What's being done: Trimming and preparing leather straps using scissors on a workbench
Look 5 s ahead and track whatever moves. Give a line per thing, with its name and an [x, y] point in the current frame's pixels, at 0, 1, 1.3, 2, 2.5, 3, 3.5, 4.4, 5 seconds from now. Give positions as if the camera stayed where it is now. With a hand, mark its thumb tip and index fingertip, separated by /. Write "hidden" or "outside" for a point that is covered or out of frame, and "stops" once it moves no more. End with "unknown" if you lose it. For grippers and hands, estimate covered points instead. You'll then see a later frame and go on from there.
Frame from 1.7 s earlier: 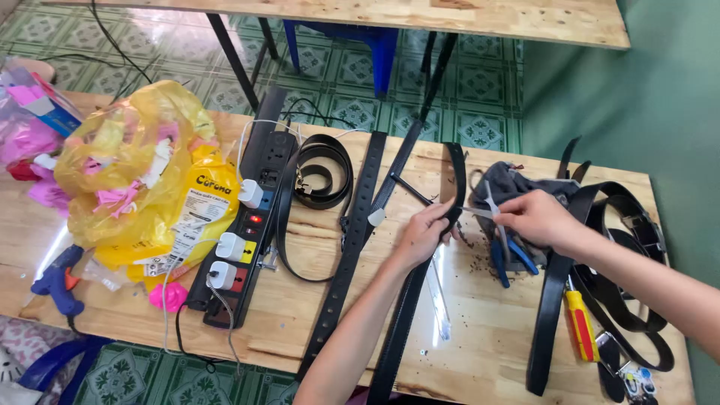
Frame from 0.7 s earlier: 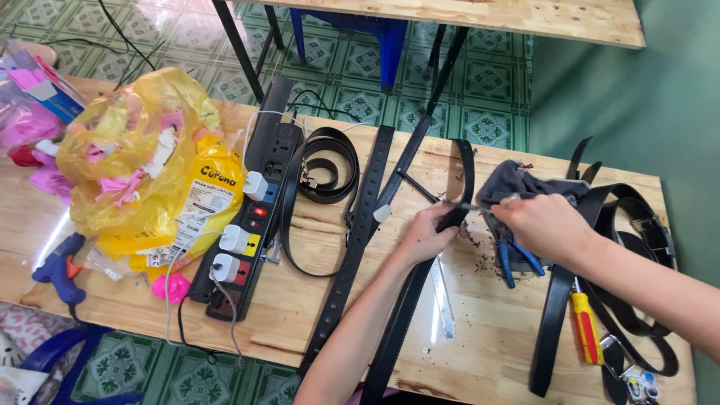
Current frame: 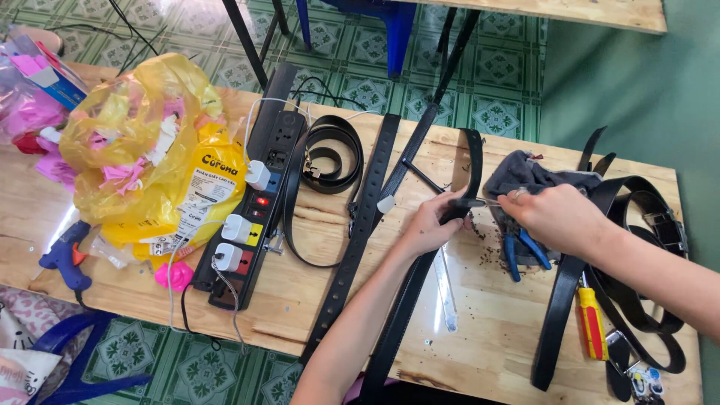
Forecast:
black leather strap: [423, 263] [428, 260] [423, 262] [425, 264] [428, 265] [428, 267] [434, 269] [436, 260] [439, 259]
black-handled scissors: [493, 202] [507, 208] [499, 204] [499, 204] [513, 212] [501, 212] [506, 221] [549, 205] [548, 200]
left hand: [461, 220]/[470, 185] [464, 222]/[477, 184] [460, 220]/[469, 190] [464, 220]/[474, 188] [464, 215]/[483, 179] [472, 209]/[482, 189] [475, 209]/[485, 195] [466, 199]/[470, 191] [468, 198]/[470, 190]
right hand: [531, 213]/[502, 196] [507, 214]/[506, 212] [523, 212]/[512, 210] [518, 213]/[505, 214] [511, 217]/[508, 213] [523, 234]/[509, 218] [511, 238]/[505, 227] [534, 221]/[555, 200] [539, 221]/[555, 198]

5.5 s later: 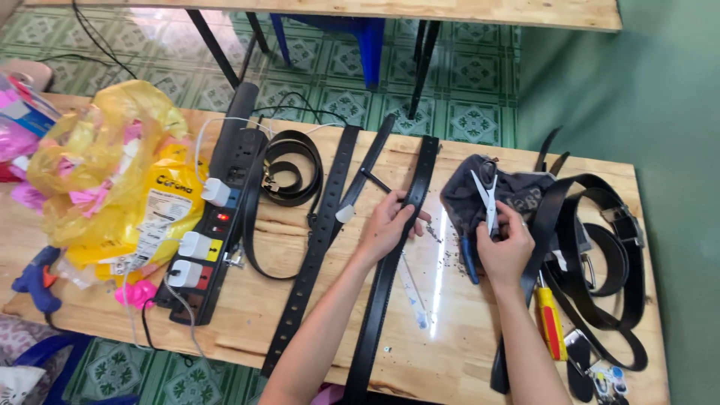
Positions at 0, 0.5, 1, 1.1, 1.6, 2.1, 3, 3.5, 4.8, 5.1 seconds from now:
black-handled scissors: [491, 202] [493, 202] [491, 203] [495, 202] [499, 201] [495, 199] [492, 197] [452, 210] [438, 213] [439, 212]
right hand: [484, 225]/[497, 203] [487, 224]/[501, 202] [485, 223]/[499, 202] [488, 223]/[503, 202] [487, 223]/[503, 203] [489, 219]/[503, 200] [482, 215]/[512, 197] [451, 228]/[465, 210] [452, 227]/[448, 220] [454, 225]/[449, 219]

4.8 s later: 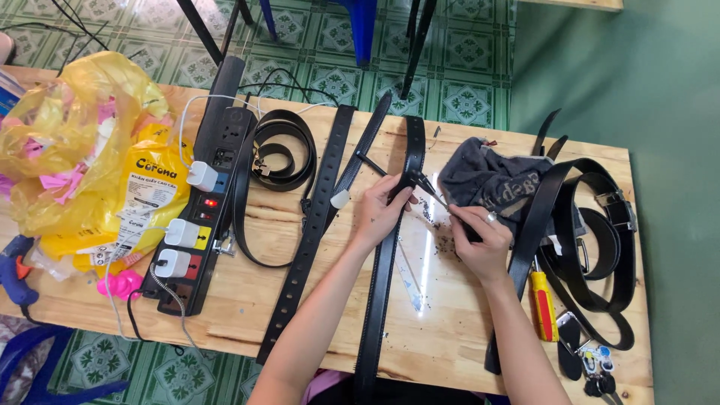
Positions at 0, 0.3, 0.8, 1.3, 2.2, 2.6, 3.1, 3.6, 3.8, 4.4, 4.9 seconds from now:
black-handled scissors: [439, 199] [440, 198] [437, 203] [440, 205] [432, 191] [434, 198] [452, 205] [433, 194] [434, 192] [439, 188] [434, 193]
right hand: [453, 214]/[449, 207] [455, 212]/[451, 206] [452, 218]/[444, 212] [448, 221]/[449, 214] [447, 210]/[443, 207] [445, 209]/[439, 205] [460, 211]/[465, 198] [460, 222]/[449, 207] [457, 213]/[449, 201] [456, 166]/[460, 165] [470, 192]/[469, 182]

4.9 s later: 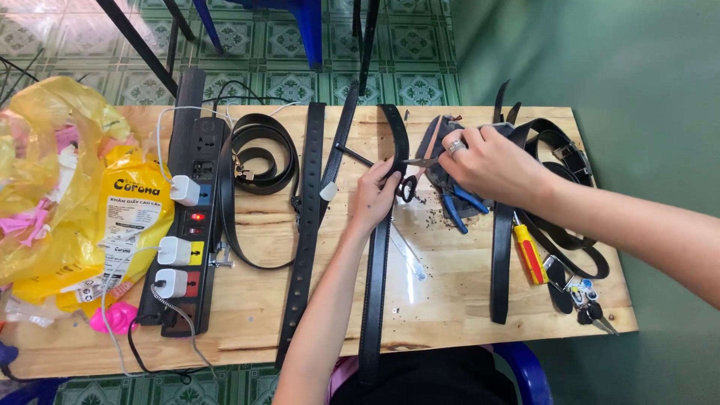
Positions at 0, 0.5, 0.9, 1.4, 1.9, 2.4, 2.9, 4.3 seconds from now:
left hand: [397, 174]/[399, 152] [391, 162]/[409, 170] [390, 186]/[401, 150] [392, 185]/[401, 154] [389, 185]/[400, 152] [390, 183]/[400, 151] [388, 164]/[399, 157] [387, 179]/[398, 147]
right hand: [459, 156]/[456, 147] [461, 172]/[464, 192] [447, 198]/[438, 174] [449, 180]/[441, 170] [452, 154]/[448, 150] [466, 159]/[461, 151] [463, 161]/[461, 155] [452, 171]/[439, 140]

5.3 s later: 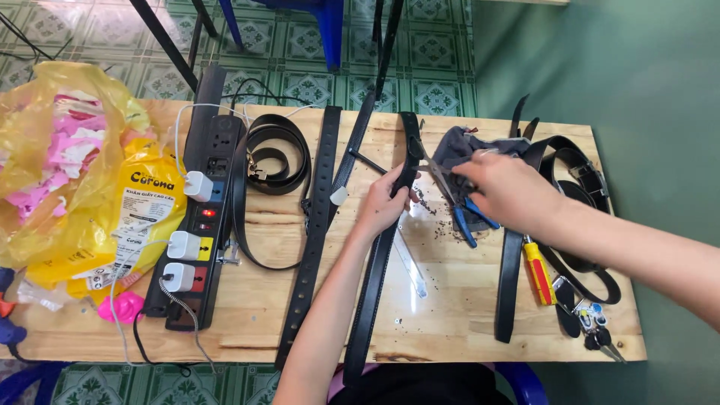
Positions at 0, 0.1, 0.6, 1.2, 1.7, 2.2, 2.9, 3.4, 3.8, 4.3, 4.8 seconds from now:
black-handled scissors: [435, 170] [432, 168] [434, 164] [447, 161] [454, 179] [493, 194] [495, 170] stops
left hand: [405, 187]/[418, 160] [405, 188]/[418, 164] [403, 191]/[414, 157] [377, 167]/[413, 162] [412, 179]/[420, 158] [406, 173]/[414, 163] [403, 174]/[407, 167] [401, 175]/[405, 169] [402, 174]/[406, 170] [400, 176]/[403, 163] [405, 176]/[406, 162]
right hand: [475, 196]/[461, 172] [470, 181]/[460, 171] [449, 148]/[446, 138] [476, 161]/[503, 165] [484, 192]/[476, 214] [532, 226]/[522, 211] [511, 197]/[506, 196] [511, 201]/[513, 205] [489, 191]/[492, 199] [445, 40]/[438, 3] [514, 170]/[521, 172]

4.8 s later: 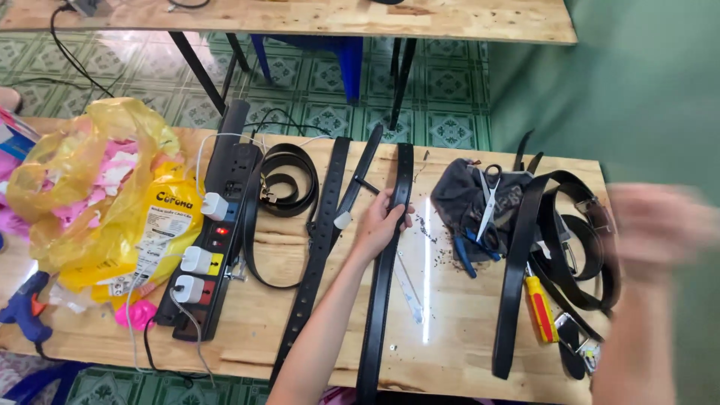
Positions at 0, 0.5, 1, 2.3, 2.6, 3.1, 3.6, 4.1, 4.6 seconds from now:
black leather strap: [382, 270] [385, 268] [386, 268] [386, 264] [384, 270] [384, 270] [384, 269] [383, 268] [401, 274]
left hand: [402, 206]/[403, 194] [402, 206]/[406, 197] [409, 217]/[405, 197] [400, 207]/[401, 195] [401, 207]/[404, 196] [403, 206]/[405, 197] [403, 207]/[406, 197] [403, 204]/[407, 198] [417, 237]/[419, 232]
right hand: [497, 206]/[504, 207] [589, 69]/[594, 55] [442, 181]/[458, 194] [434, 226]/[441, 236] [439, 226]/[446, 235] [439, 227]/[446, 237] [436, 228]/[446, 238] [436, 226]/[445, 236] [442, 223]/[449, 235]

